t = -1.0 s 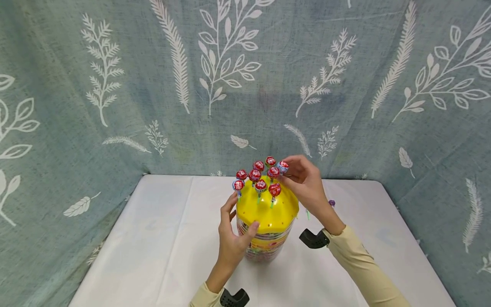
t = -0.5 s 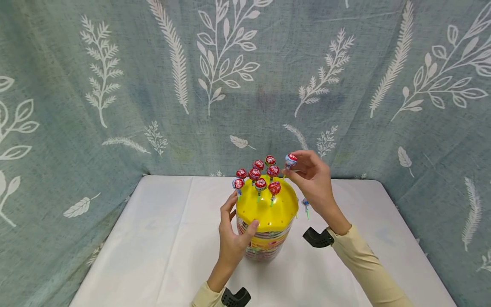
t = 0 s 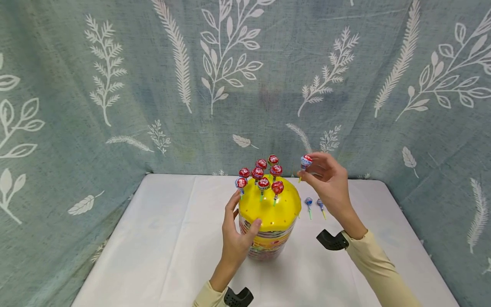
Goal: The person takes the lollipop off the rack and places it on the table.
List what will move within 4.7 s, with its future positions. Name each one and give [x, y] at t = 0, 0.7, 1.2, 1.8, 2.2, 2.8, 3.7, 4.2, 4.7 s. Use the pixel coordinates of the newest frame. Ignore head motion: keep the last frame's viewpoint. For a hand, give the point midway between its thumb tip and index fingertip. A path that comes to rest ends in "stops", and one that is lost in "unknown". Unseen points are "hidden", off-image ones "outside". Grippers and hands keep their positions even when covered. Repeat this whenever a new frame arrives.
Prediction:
blue wrapped lollipop: [305, 163] [328, 167] [334, 180] [341, 188] [345, 192] [348, 197] [346, 202] [345, 204] [345, 206]
right hand: [294, 165] [314, 174] [323, 183] [331, 191] [335, 196] [338, 199] [338, 207] [340, 207] [337, 200]

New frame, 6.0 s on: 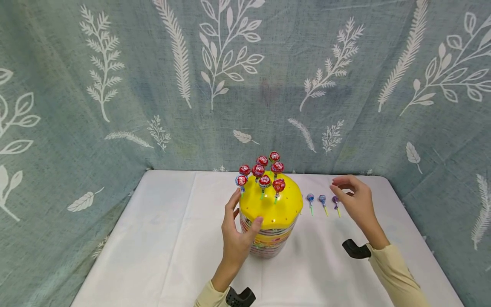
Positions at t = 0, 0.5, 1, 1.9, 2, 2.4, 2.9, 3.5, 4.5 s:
bright red wrapped lollipop: [278, 186] [278, 186] [278, 186] [277, 187] [277, 187] [281, 182] [299, 174] [321, 173] [344, 179]
right hand: [322, 183] [314, 178] [288, 184] [269, 188] [269, 188] [273, 183] [291, 176] [311, 174] [334, 180]

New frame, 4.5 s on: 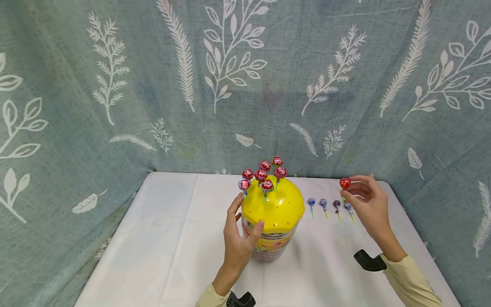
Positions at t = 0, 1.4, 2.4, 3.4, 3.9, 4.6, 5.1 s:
bright red wrapped lollipop: [345, 184] [360, 192] [362, 202] stops
right hand: [336, 185] [352, 192] [352, 202] [354, 201] [348, 185] [329, 177] [315, 173]

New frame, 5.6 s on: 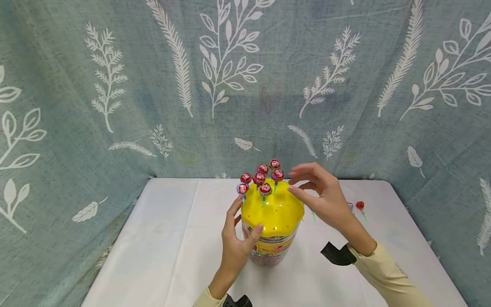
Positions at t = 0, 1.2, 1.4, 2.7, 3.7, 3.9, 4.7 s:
dark red wrapped lollipop: [278, 177] [293, 167] [300, 168] [313, 196] [307, 216] [306, 221] [303, 230]
right hand: [282, 180] [283, 170] [290, 172] [303, 199] [296, 217] [296, 221] [294, 231]

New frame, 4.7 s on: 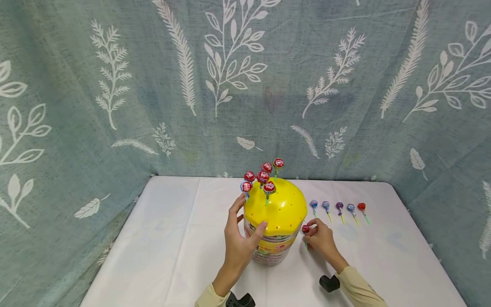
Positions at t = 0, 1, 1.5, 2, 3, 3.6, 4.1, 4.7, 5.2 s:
green and red wrapped lollipop: [278, 165] [278, 165] [278, 165] [278, 165] [278, 165] [277, 166] [281, 160] [302, 161] [311, 170]
right hand: [295, 232] [307, 213] [306, 198] [301, 186] [277, 168] [265, 168] [269, 162] [290, 164] [300, 172]

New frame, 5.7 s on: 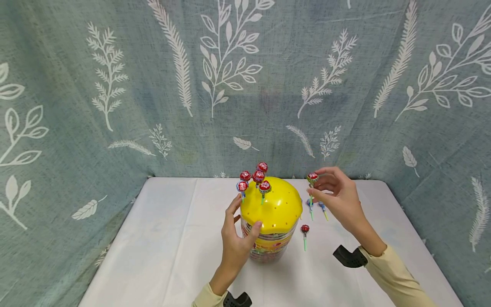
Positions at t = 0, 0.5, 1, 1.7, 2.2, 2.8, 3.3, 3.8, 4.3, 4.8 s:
green and red wrapped lollipop: [312, 179] [315, 190] [318, 202] [318, 218] [318, 225] [317, 233] stops
right hand: [302, 182] [305, 192] [308, 204] [308, 219] [308, 225] [307, 233] [308, 231] [312, 221] [309, 207] [305, 195]

